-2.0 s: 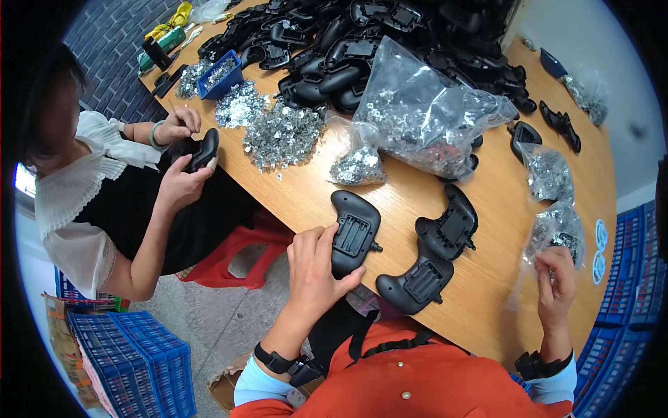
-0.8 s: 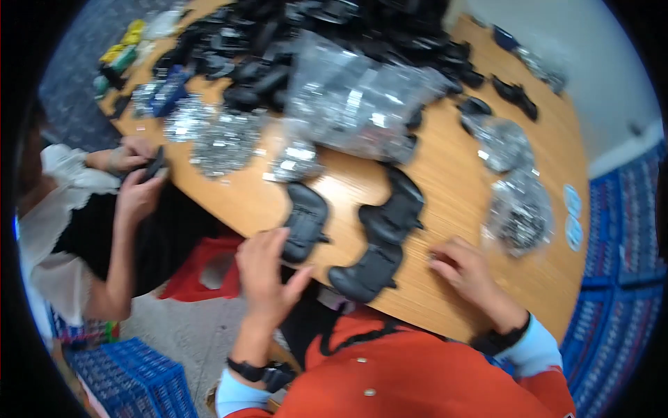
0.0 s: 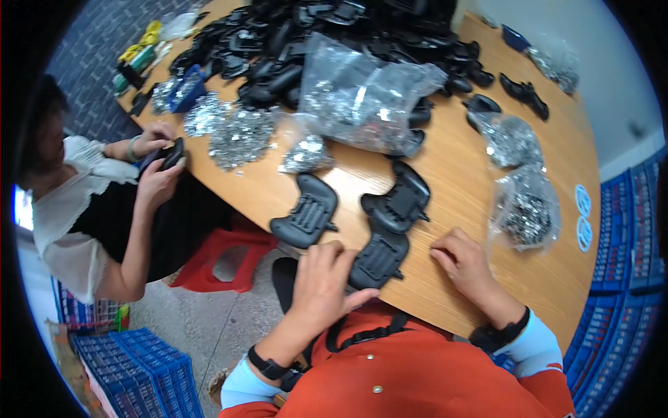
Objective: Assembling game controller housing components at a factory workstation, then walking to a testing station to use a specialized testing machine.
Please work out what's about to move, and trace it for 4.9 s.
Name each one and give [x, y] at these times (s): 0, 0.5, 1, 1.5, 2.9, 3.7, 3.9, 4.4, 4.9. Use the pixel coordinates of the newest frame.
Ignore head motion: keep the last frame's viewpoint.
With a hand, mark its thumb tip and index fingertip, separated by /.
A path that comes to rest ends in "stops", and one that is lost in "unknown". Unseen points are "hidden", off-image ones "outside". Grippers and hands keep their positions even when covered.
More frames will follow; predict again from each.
black game controller shell: [310, 212] [312, 209] [286, 219] [285, 215] [304, 213] [311, 211] [313, 210] [326, 217] [335, 214]
small metal battery contact: hidden hidden hidden hidden hidden hidden [430, 220] [359, 188] [379, 198]
left hand: [372, 293]/[355, 253] [324, 248]/[287, 211] [273, 245]/[273, 201] [267, 239]/[275, 196] [304, 247]/[287, 212] [321, 251]/[291, 209] [321, 248]/[292, 208] [342, 251]/[307, 207] [335, 229]/[324, 211]
right hand: [435, 254]/[439, 249] [443, 242]/[444, 240] [443, 240]/[447, 237] [444, 241]/[447, 238] [449, 237]/[451, 233] [438, 224]/[441, 222] [434, 224]/[437, 220] [367, 192]/[365, 187] [385, 204]/[385, 197]

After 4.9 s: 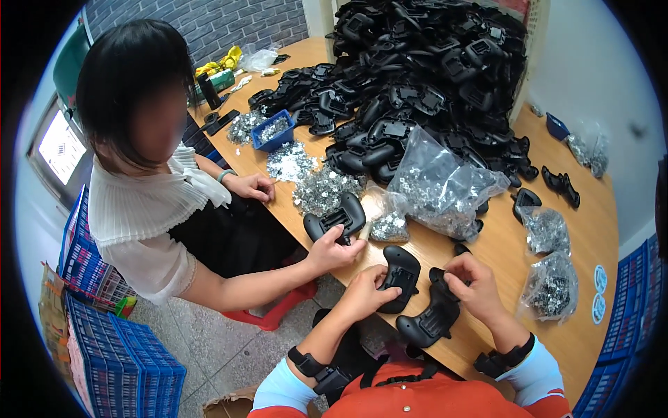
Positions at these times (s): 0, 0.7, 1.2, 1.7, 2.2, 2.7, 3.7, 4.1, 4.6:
black game controller shell: [445, 278] [445, 278] [445, 278] [445, 278] [445, 278] [445, 278] [466, 270] [473, 262] [413, 280]
small metal battery contact: [444, 272] [450, 261] [443, 251] [424, 256] [456, 250] [461, 264] [495, 270] [514, 261] hidden
left hand: [397, 293]/[388, 276] [384, 271]/[393, 269] [386, 272]/[395, 269] [387, 272]/[397, 268] [384, 273]/[390, 268] [388, 276]/[390, 269] [469, 297]/[470, 259] [468, 288]/[472, 251] [405, 287]/[420, 274]
right hand: [447, 277]/[448, 271] [458, 262]/[452, 252] [447, 252]/[442, 244] [428, 258]/[424, 251] [463, 259]/[461, 254] [466, 268]/[464, 261] [498, 275]/[497, 268] [515, 270]/[516, 262] [453, 332]/[446, 328]

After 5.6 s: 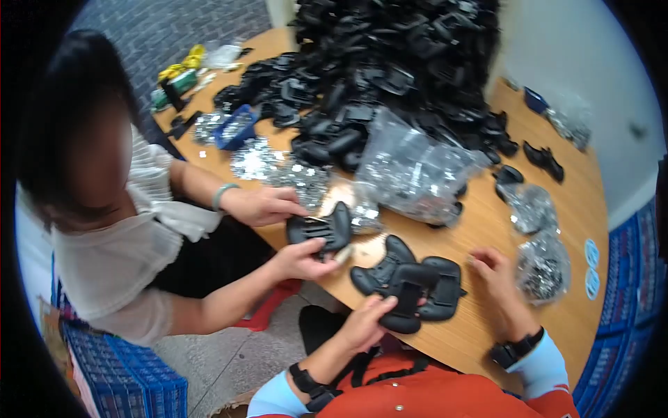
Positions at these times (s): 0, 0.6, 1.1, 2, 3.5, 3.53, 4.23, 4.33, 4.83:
black game controller shell: [408, 296] [405, 284] [399, 289] [407, 291] [407, 294] [408, 294] [407, 310] [415, 304] [407, 274]
small metal battery contact: hidden [463, 258] [406, 260] hidden [450, 256] [450, 256] [429, 283] [439, 278] [439, 261]
left hand: [395, 298]/[413, 289] [390, 288]/[404, 282] [384, 285]/[405, 273] [392, 287]/[405, 273] [404, 309]/[405, 275] [403, 309]/[405, 275] [401, 298]/[402, 264] [407, 292]/[410, 260] [405, 307]/[413, 262]
right hand: [472, 261]/[470, 256] [472, 263]/[469, 256] [415, 266]/[409, 256] [417, 276]/[414, 271] [455, 261]/[456, 257] [456, 261]/[456, 257] [437, 287]/[436, 283] [443, 282]/[443, 280] [443, 266]/[445, 263]

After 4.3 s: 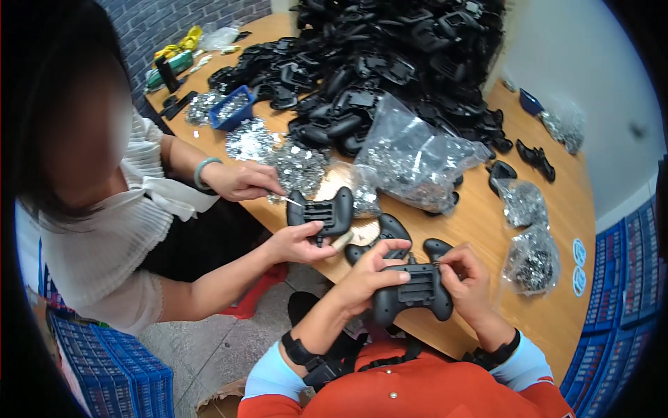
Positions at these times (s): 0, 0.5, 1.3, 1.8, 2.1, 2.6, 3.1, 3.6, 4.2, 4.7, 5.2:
black game controller shell: [413, 288] [408, 257] [408, 285] [402, 290] [412, 282] [422, 277] [419, 274] [419, 289] stops
small metal battery contact: [438, 263] [438, 247] [450, 261] [397, 223] [435, 253] [443, 265] [451, 250] [425, 236] [431, 240] stops
left hand: [408, 275]/[409, 245] [407, 290]/[414, 247] [407, 298]/[416, 267] [403, 301]/[411, 271] [413, 294]/[417, 261] [415, 286]/[418, 256] [410, 280]/[410, 248] [411, 294]/[412, 263] [402, 298]/[407, 263] [396, 299]/[400, 265] [402, 300]/[404, 264]
right hand: [442, 268]/[441, 265] [441, 252]/[444, 249] [457, 265]/[456, 261] [404, 224]/[405, 218] [442, 255]/[443, 252] [448, 269]/[448, 264] [454, 254]/[453, 249] [432, 235]/[429, 235] [530, 266]/[532, 265] [530, 214]/[529, 214] [513, 220]/[513, 220]

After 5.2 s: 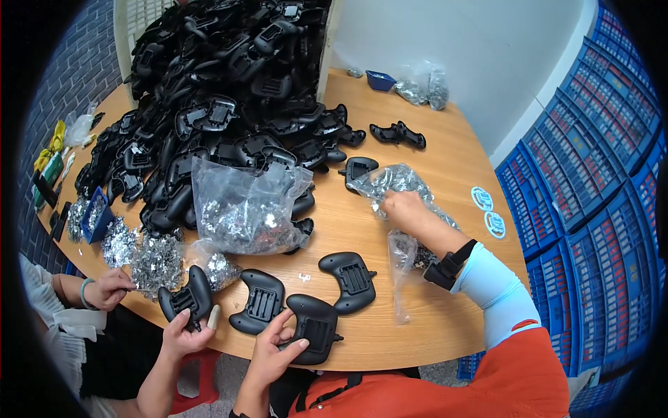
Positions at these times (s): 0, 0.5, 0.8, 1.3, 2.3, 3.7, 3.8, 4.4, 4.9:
small metal battery contact: hidden hidden hidden [323, 287] [323, 311] [320, 308] [322, 312] stops
right hand: [391, 210]/[391, 210] [392, 212]/[394, 210] [394, 216]/[396, 211] [334, 291]/[330, 282] [330, 311]/[327, 305] [328, 314]/[326, 306] [330, 317]/[328, 309] [326, 316]/[328, 313] [329, 318]/[331, 315]

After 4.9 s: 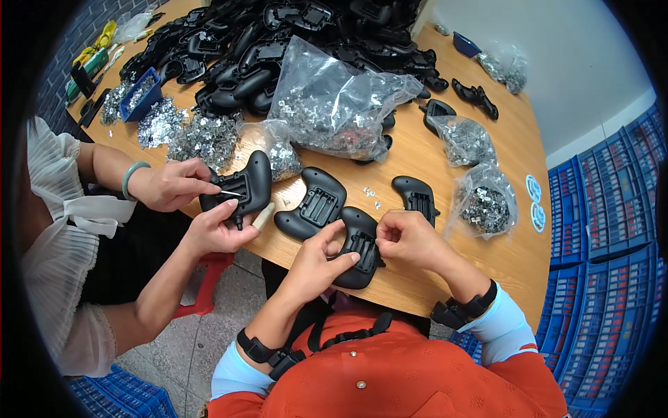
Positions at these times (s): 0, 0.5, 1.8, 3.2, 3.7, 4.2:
small metal battery contact: [368, 192] [368, 192] [368, 187] [363, 236] [368, 233] [374, 225]
right hand: [381, 242]/[384, 240] [389, 224]/[393, 219] [373, 191]/[375, 186] [372, 240]/[373, 233] [377, 236]/[379, 230] [384, 230]/[380, 225]

